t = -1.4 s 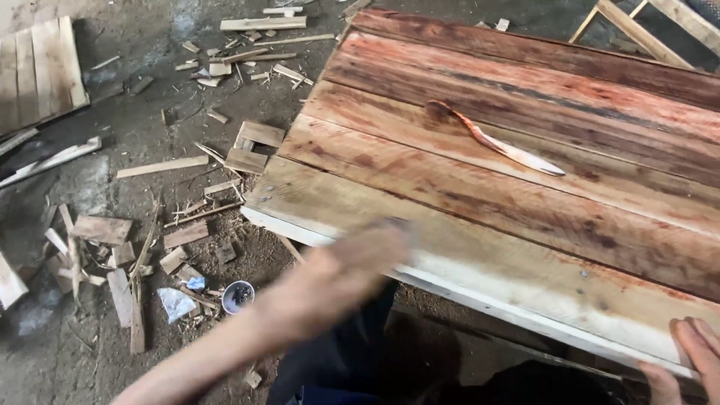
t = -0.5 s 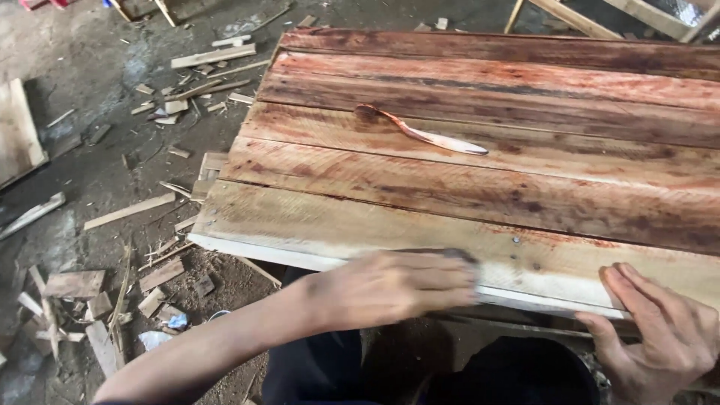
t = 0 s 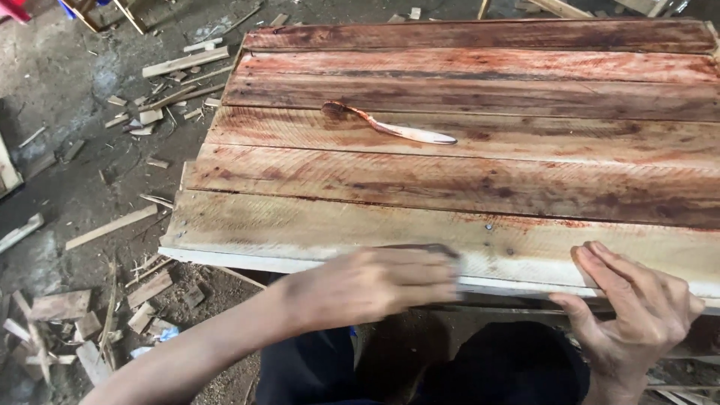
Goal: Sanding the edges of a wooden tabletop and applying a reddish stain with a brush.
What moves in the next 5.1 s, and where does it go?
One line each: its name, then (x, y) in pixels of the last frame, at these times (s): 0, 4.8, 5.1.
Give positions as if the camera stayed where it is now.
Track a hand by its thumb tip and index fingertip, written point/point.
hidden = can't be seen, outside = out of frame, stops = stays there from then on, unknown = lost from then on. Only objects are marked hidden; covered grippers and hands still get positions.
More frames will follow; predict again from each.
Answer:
folded reddish-brown sandpaper: (441, 266) (169, 232) (191, 240)
left hand: (402, 296)/(442, 291) (144, 262)/(170, 239) (163, 282)/(193, 253)
right hand: (557, 284)/(582, 251) (697, 305)/(689, 346) (658, 297)/(660, 272)

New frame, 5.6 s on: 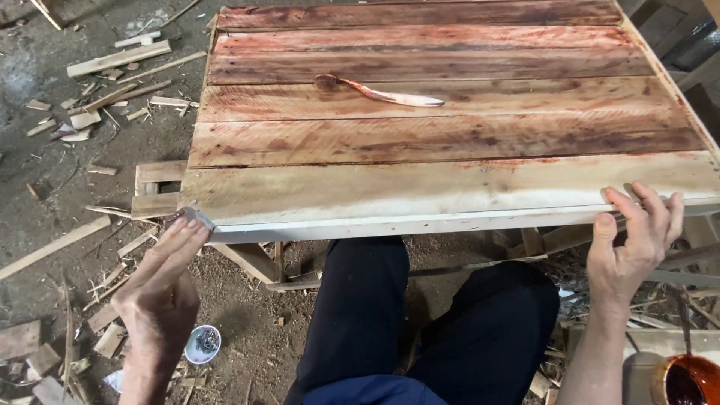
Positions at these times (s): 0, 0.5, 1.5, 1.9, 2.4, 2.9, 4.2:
folded reddish-brown sandpaper: (196, 220) (208, 223) (196, 226) (294, 215) (276, 207) (278, 210) (339, 229)
left hand: (169, 263)/(199, 234) (199, 239)/(218, 233) (171, 243)/(206, 235) (274, 255)/(311, 231) (275, 257)/(303, 220) (281, 245)/(305, 205) (316, 262)/(349, 236)
right hand: (606, 209)/(607, 195) (620, 206)/(621, 193) (616, 216)/(609, 199) (608, 213)/(607, 200) (602, 214)/(603, 199) (597, 215)/(598, 196) unknown

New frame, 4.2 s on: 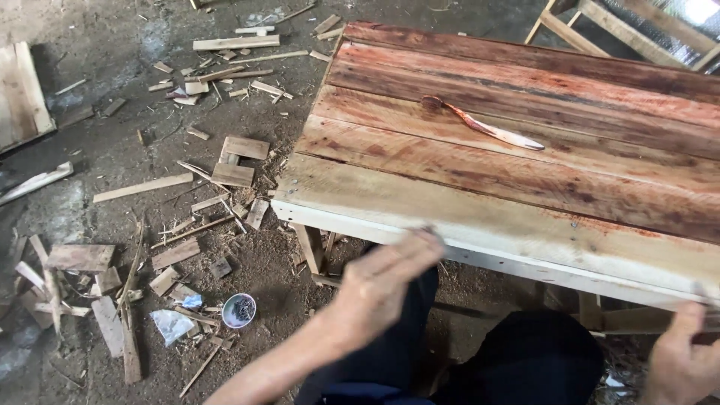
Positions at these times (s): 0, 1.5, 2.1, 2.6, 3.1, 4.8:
folded reddish-brown sandpaper: (428, 239) (642, 319) (629, 320) (506, 234) (673, 277) outside
left hand: (395, 263)/(438, 248) (311, 224)/(276, 180) (319, 230)/(289, 182) (309, 242)/(284, 188) (437, 250)/(438, 228) unknown

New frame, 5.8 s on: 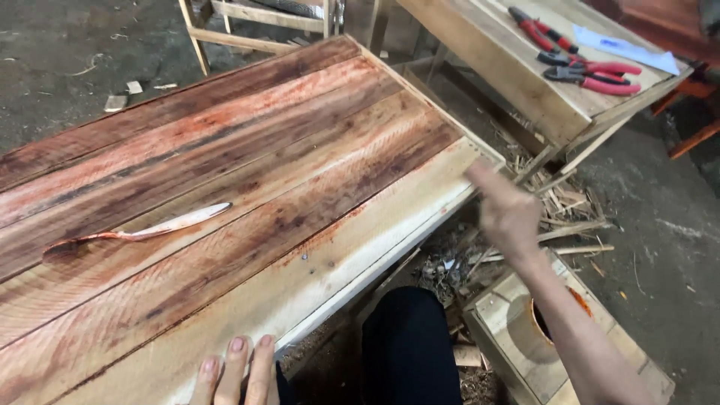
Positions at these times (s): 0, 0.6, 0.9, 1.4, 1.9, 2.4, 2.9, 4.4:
folded reddish-brown sandpaper: (477, 172) (443, 169) (412, 187) (461, 151) (439, 175) (445, 168) (432, 171) (328, 283)
left hand: (269, 353)/(270, 339) (266, 369)/(267, 338) (267, 366)/(268, 335) (266, 373)/(269, 335) (266, 363)/(269, 337) (269, 353)/(271, 333) (263, 353)/(267, 338) (255, 340)/(262, 342)
right hand: (473, 193)/(450, 180) (451, 188)/(430, 175) (435, 185)/(407, 183) (463, 169)/(450, 167) (470, 176)/(452, 177) (438, 173)/(428, 167) (461, 184)/(450, 184) (399, 271)/(334, 291)

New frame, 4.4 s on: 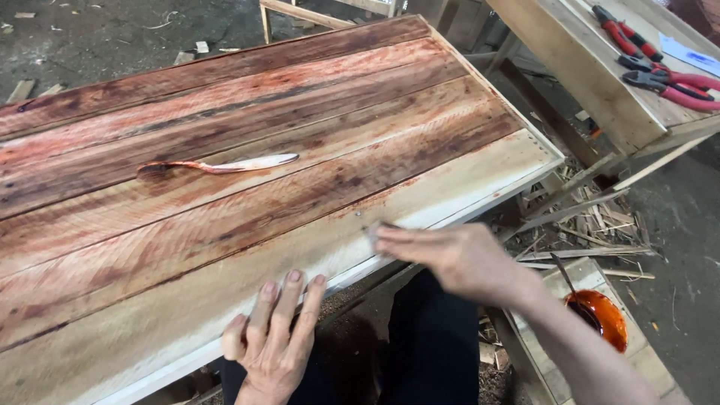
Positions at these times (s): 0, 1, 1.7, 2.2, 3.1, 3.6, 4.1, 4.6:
folded reddish-brown sandpaper: (380, 240) (491, 186) (424, 211) (378, 232) (394, 203) (450, 182) (383, 222) (382, 219)
left hand: (310, 277)/(320, 277) (311, 280)/(322, 277) (312, 276)/(320, 274) (308, 276)/(320, 276) (308, 278)/(318, 277) (306, 281)/(319, 276) (331, 301)/(317, 277) (381, 252)/(402, 221)
right hand: (449, 241)/(386, 248) (519, 196)/(483, 198) (455, 232)/(414, 225) (413, 250)/(381, 234) (419, 233)/(388, 209) (455, 211)/(446, 207) (399, 238)/(383, 199) (396, 241)/(383, 231)

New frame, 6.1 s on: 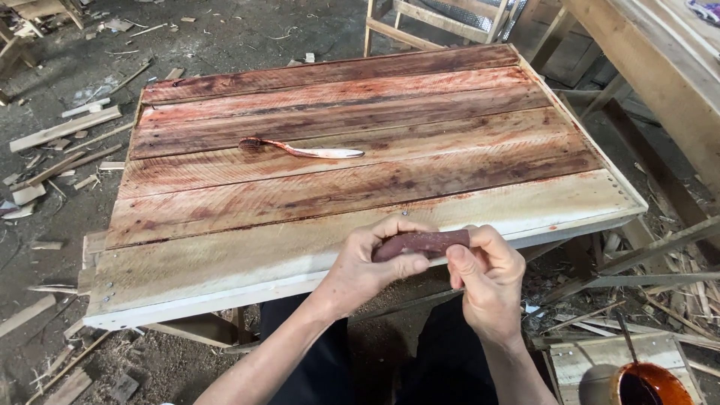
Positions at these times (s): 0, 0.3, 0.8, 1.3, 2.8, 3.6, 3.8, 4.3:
folded reddish-brown sandpaper: (422, 244) (425, 247) (373, 240) (367, 248) (229, 282) (355, 242) (327, 240) (386, 226)
left hand: (427, 264)/(434, 236) (416, 245)/(432, 227) (382, 246)/(407, 228) (362, 278)/(391, 245) (244, 307)/(257, 273) (358, 268)/(371, 240) (315, 268)/(346, 240) (387, 261)/(403, 226)
right hand: (451, 250)/(453, 258) (443, 244)/(443, 238) (488, 213)/(476, 201) (441, 246)/(450, 233) (444, 242)/(454, 234) stops

